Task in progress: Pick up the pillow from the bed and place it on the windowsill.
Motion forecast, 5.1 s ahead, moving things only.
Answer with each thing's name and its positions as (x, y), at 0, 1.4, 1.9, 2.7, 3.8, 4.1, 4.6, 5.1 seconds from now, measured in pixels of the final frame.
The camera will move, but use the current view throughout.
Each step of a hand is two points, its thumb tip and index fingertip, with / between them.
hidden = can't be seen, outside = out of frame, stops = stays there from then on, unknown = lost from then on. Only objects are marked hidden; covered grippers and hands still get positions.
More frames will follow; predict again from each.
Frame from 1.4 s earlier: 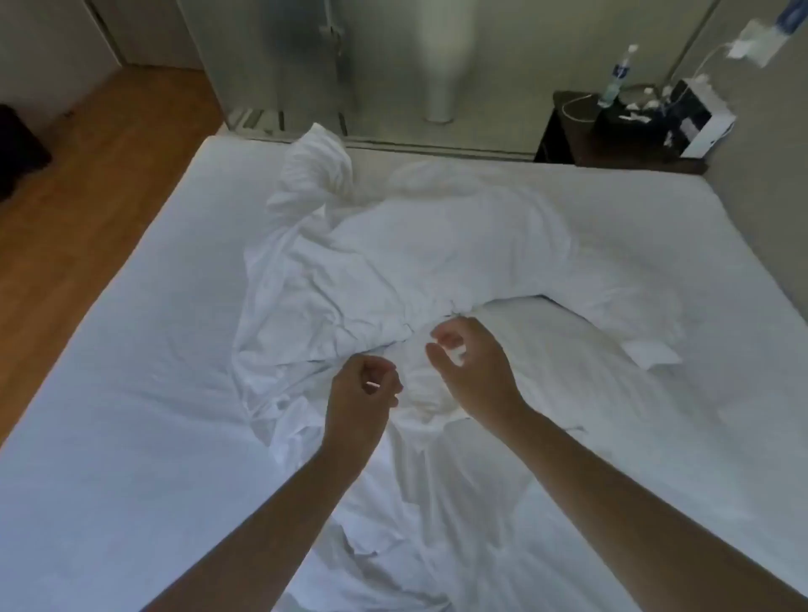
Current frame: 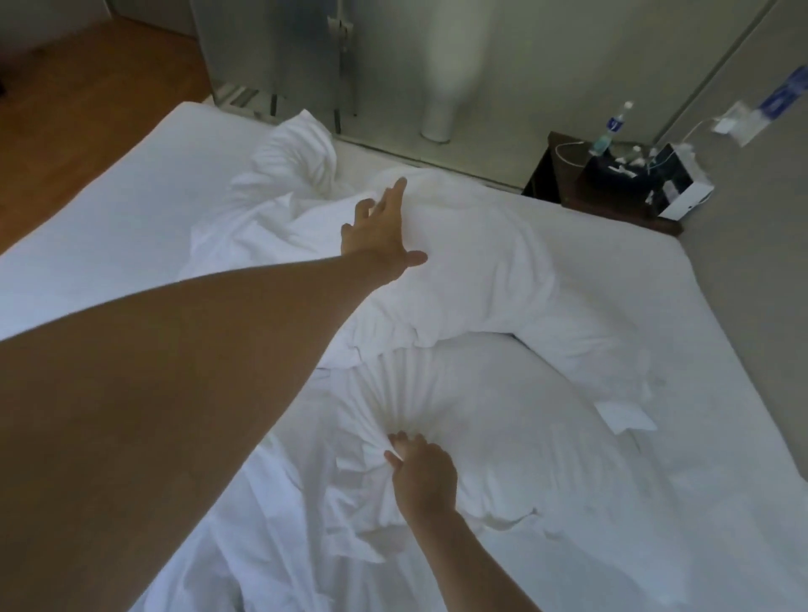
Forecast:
white duvet: (347, 322) (296, 405) (268, 451) (263, 456) (294, 385) (307, 356) (325, 328) (324, 324)
left hand: (424, 256)/(398, 178) outside (408, 436)/(301, 381) (383, 555)/(369, 559) (224, 343)/(211, 333) (233, 277)/(209, 255) (268, 243)/(243, 212) (244, 272)/(246, 276)
right hand: (369, 501)/(379, 472) (382, 531)/(415, 503) outside (366, 530)/(441, 451) (368, 446)/(446, 425) (356, 410)/(427, 394) (395, 381)/(422, 381) (388, 376)/(420, 382)

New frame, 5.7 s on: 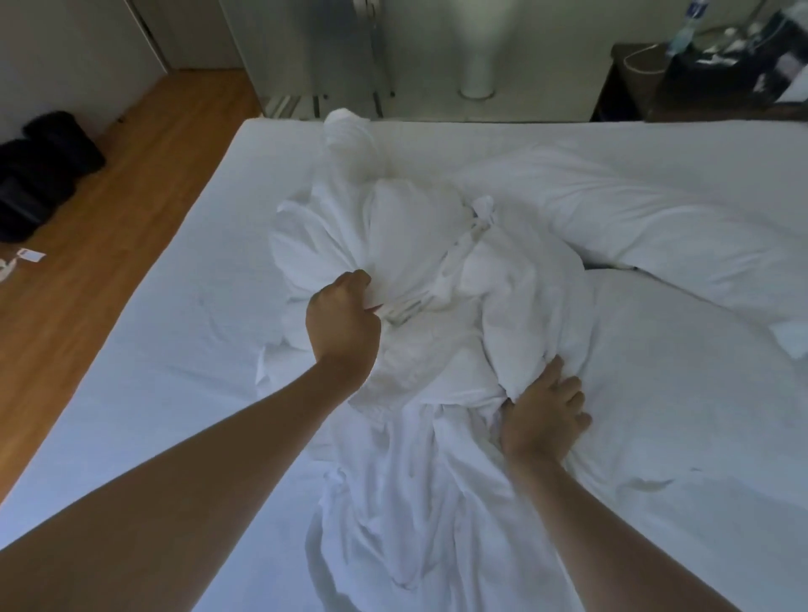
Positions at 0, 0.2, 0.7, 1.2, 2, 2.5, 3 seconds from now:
white duvet: (429, 322) (447, 364) (536, 435) (479, 404) (478, 395) (492, 389) (464, 405)
left hand: (349, 322)/(359, 311) (393, 375)/(418, 360) outside (482, 592)/(524, 578) (393, 331)/(373, 344) (531, 515)/(502, 451) (595, 560)/(551, 475)
right hand: (502, 413)/(556, 372) (529, 432)/(586, 398) (743, 538)/(680, 500) (536, 452)/(602, 433) (551, 475)/(602, 462) (778, 422)/(741, 399) (569, 358)/(627, 302)

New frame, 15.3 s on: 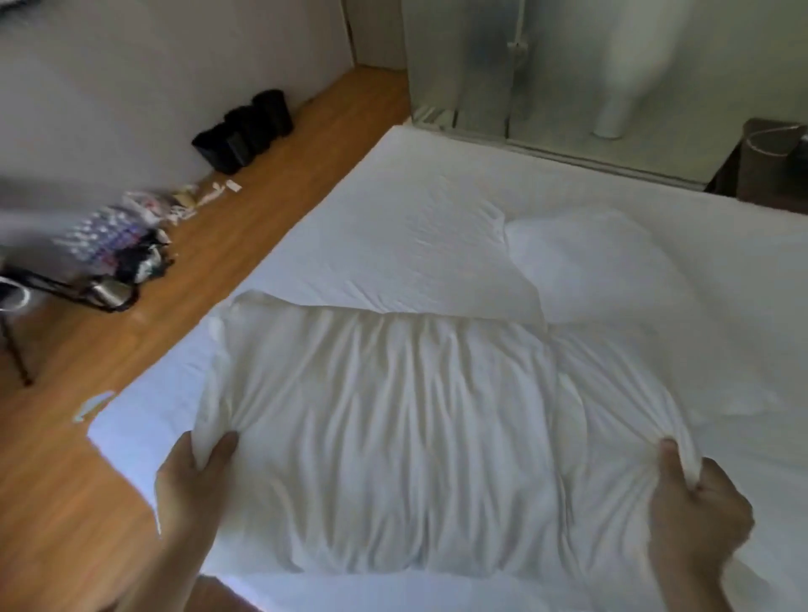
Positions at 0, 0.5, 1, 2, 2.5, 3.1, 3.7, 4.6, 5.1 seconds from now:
white pillow: (625, 297) (625, 297) (625, 297) (625, 297) (625, 297) (625, 297) (625, 297) (608, 348) (604, 388)

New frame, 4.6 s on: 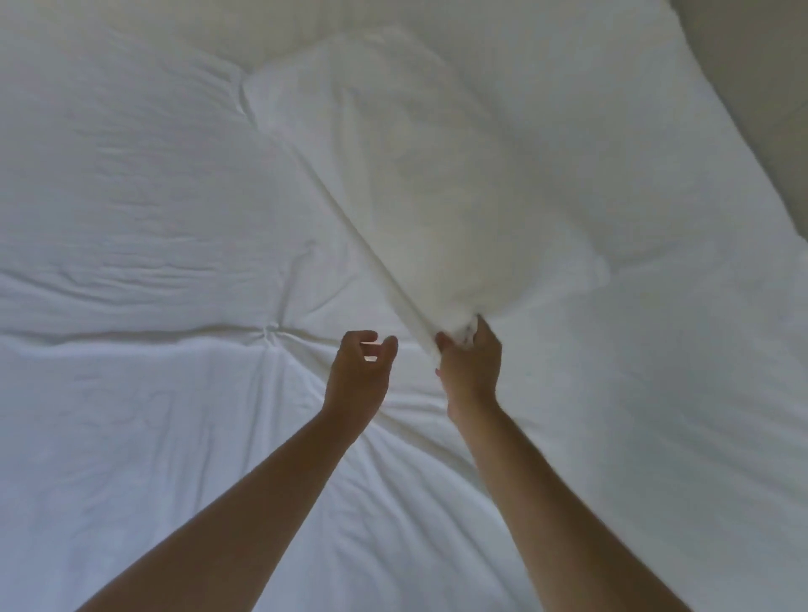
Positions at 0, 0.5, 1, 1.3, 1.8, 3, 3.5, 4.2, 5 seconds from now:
white pillow: (423, 183) (457, 263) (480, 320) (456, 304) (452, 313) hidden hidden hidden hidden
left hand: (392, 335)/(377, 334) (337, 329)/(287, 307) (329, 252)/(285, 195) (335, 266)/(287, 210) (313, 254)/(300, 247) unknown

